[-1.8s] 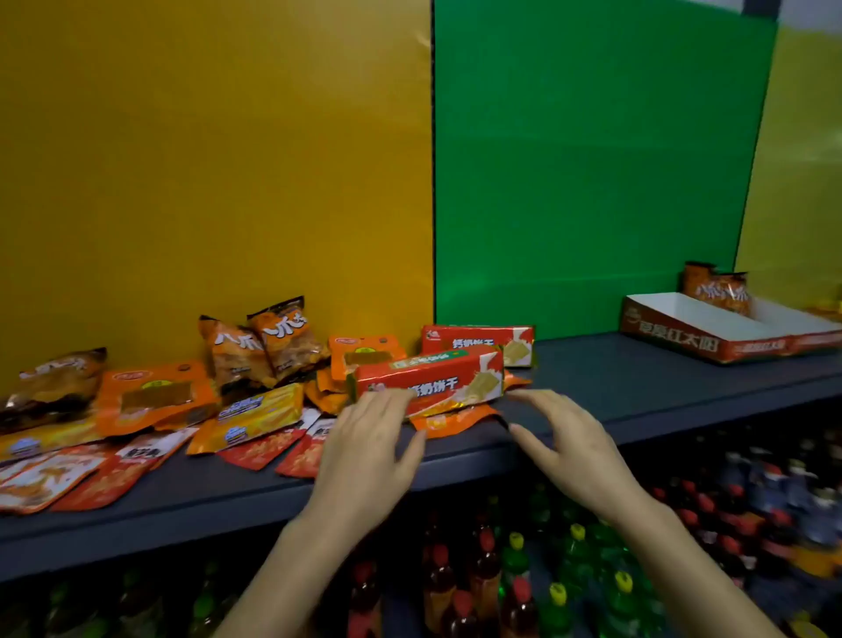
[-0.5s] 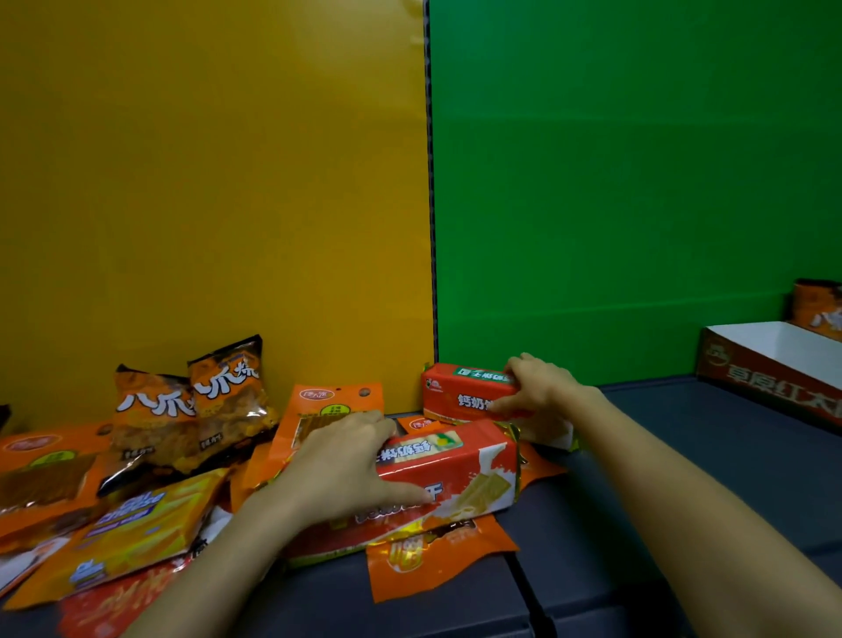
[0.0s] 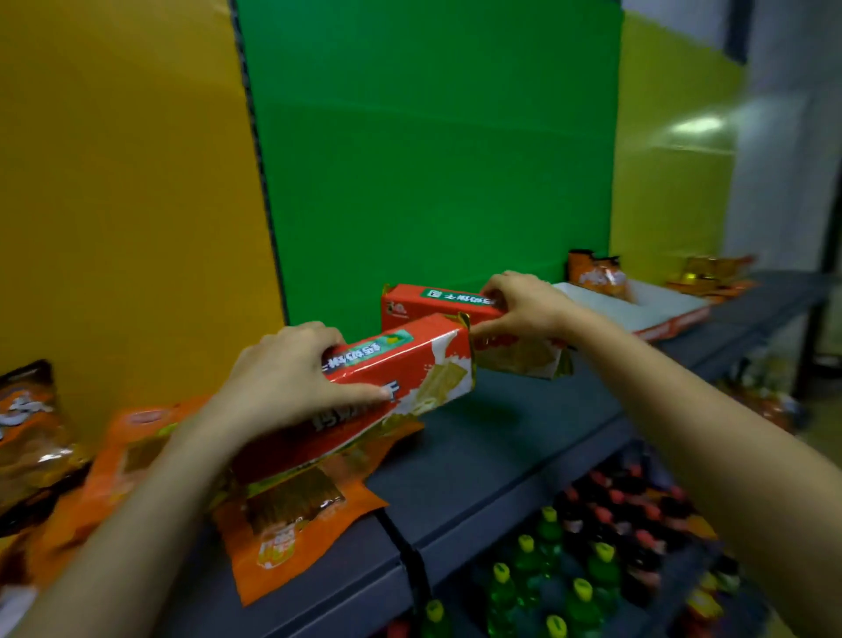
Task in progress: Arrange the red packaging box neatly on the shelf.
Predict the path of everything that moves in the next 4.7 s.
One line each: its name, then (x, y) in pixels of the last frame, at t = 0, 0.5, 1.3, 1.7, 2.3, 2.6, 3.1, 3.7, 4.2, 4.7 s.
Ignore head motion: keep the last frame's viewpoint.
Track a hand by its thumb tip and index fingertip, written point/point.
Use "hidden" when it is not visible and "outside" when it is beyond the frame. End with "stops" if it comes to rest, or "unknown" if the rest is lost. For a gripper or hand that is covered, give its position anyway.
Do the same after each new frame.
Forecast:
red biscuit box: (355, 397) (658, 375) outside outside outside outside (834, 256) (788, 260) (795, 248) (792, 250)
red biscuit box: (474, 326) (831, 348) outside outside outside outside outside outside (833, 249) (818, 257)
left hand: (399, 389)/(354, 351) (715, 373)/(653, 343) outside outside outside outside outside/(808, 247) (791, 262)/(765, 256) (776, 244)/(759, 250) (770, 256)/(751, 260)
right hand: (463, 330)/(480, 295) (805, 350)/(824, 308) outside outside outside outside outside outside/(829, 212) (816, 261)/(794, 249) (803, 242)/(786, 247)

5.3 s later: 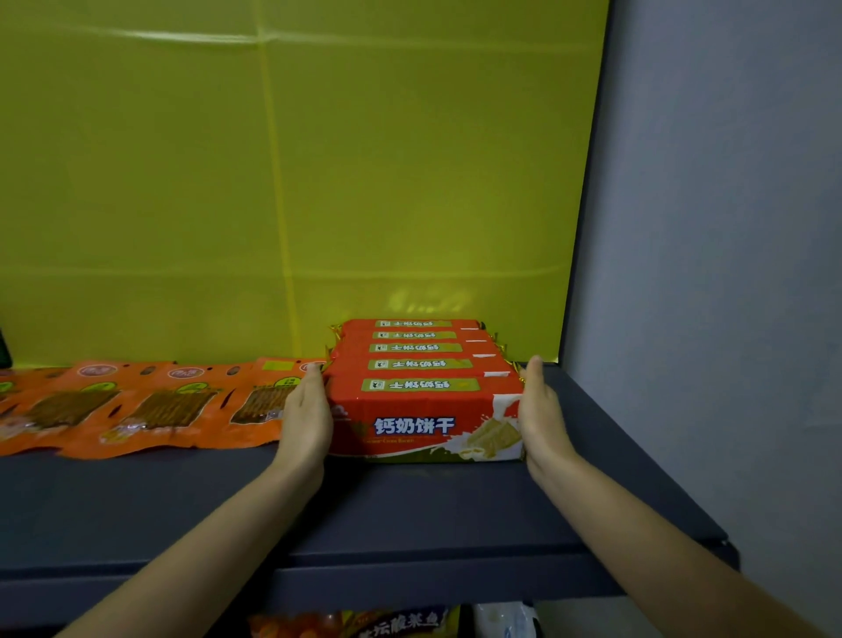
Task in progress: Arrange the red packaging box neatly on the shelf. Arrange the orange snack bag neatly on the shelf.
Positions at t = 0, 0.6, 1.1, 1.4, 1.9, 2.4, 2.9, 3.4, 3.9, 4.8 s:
red biscuit box: (421, 366) (441, 382) stops
left hand: (314, 358)/(350, 370) (150, 395)/(140, 407) outside unknown
right hand: (529, 355)/(489, 380) (270, 360)/(257, 360) outside outside outside outside outside outside outside outside

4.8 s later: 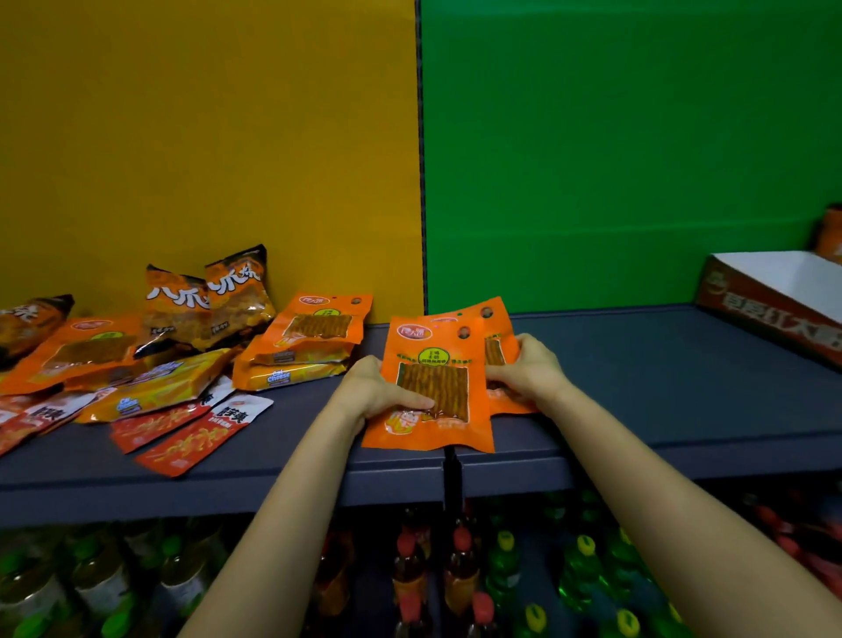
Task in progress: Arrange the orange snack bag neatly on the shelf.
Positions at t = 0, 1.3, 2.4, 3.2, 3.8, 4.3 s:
flat orange snack bag: (432, 385) outside outside outside outside outside
flat orange snack bag: (487, 353) outside outside outside outside outside
left hand: (435, 399)/(399, 377) outside outside outside outside outside
right hand: (464, 367)/(495, 351) outside outside outside outside outside

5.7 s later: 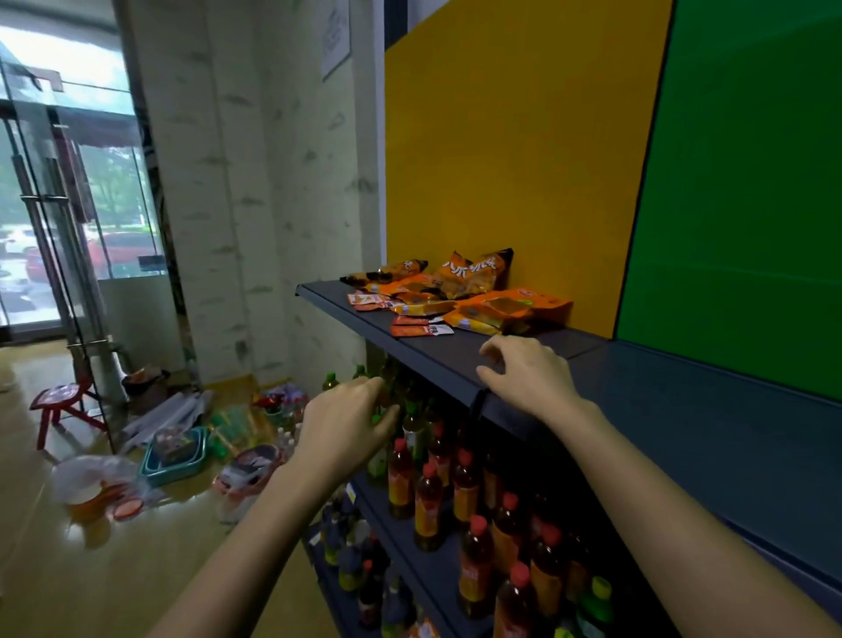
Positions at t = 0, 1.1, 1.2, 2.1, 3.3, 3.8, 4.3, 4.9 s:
flat orange snack bag: (408, 284) (408, 284) (408, 284) (415, 283) (394, 228) (515, 283) (790, 434) hidden
flat orange snack bag: (510, 304) (504, 303) (504, 303) (503, 285) (492, 280) (616, 368) outside hidden
left hand: (402, 392)/(387, 392) (410, 282)/(405, 283) (406, 280)/(403, 280) (414, 283)/(401, 269) (399, 241)/(392, 235) (508, 294)/(513, 286) (757, 449)/(751, 432) unknown
right hand: (475, 362)/(478, 342) (492, 291)/(545, 299) (488, 296)/(542, 306) (493, 287)/(512, 283) (485, 281)/(505, 283) (616, 370)/(629, 378) outside unknown

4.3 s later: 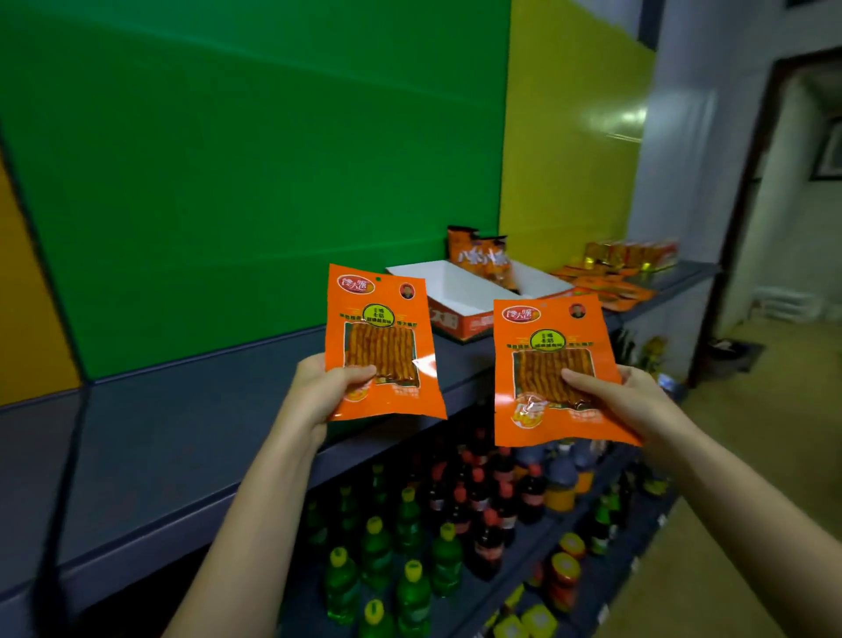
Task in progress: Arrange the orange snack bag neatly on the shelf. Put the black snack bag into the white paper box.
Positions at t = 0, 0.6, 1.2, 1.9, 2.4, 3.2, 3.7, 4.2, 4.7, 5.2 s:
flat orange snack bag: (380, 347) (593, 304) (656, 283) (687, 264) (664, 256) (668, 265) (674, 266) (676, 266) hidden hidden
flat orange snack bag: (554, 372) (704, 323) (765, 312) (750, 274) (698, 256) (663, 268) (677, 265) (692, 261) hidden hidden
left hand: (376, 366)/(368, 359) (587, 313)/(589, 303) (647, 285)/(651, 280) (675, 270)/(675, 268) (654, 260)/(646, 265) (643, 272)/(629, 268) (642, 277)/(639, 276) (661, 290)/(662, 295) (675, 320)/(671, 331) (646, 387)/(632, 413)
right hand: (561, 372)/(562, 375) (711, 321)/(714, 322) (773, 307)/(773, 309) (757, 272)/(753, 273) (698, 254)/(695, 254) (657, 268)/(651, 270) (667, 261)/(660, 256) (673, 271)/(661, 265) (672, 304)/(653, 299) (626, 367)/(598, 363)

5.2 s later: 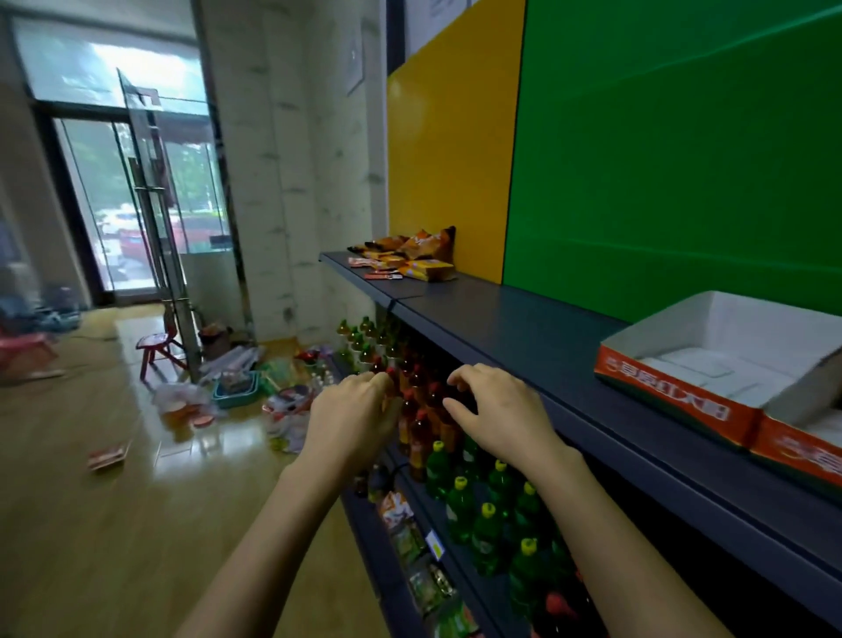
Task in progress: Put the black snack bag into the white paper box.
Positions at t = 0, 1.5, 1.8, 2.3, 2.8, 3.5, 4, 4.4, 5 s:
black and orange snack bag: hidden (412, 243) (412, 243) (412, 243) (409, 244) (418, 236) (431, 232) (438, 253) (513, 283)
black and orange snack bag: hidden (418, 239) (418, 239) (427, 241) (430, 232) (418, 226) (421, 242) (417, 267) (488, 316)
left hand: (403, 386)/(389, 385) (333, 263)/(332, 264) (362, 248)/(363, 246) (395, 241)/(393, 239) (410, 241)/(407, 242) (413, 230)/(421, 235) (420, 225)/(435, 229) (426, 245)/(440, 250) (498, 276)/(512, 280)
right hand: (441, 388)/(444, 368) (367, 259)/(376, 256) (395, 242)/(405, 239) (417, 240)/(442, 240) (423, 232)/(434, 234) (415, 227)/(423, 227) (416, 240)/(434, 245) (414, 265)/(435, 273) (486, 312)/(509, 329)

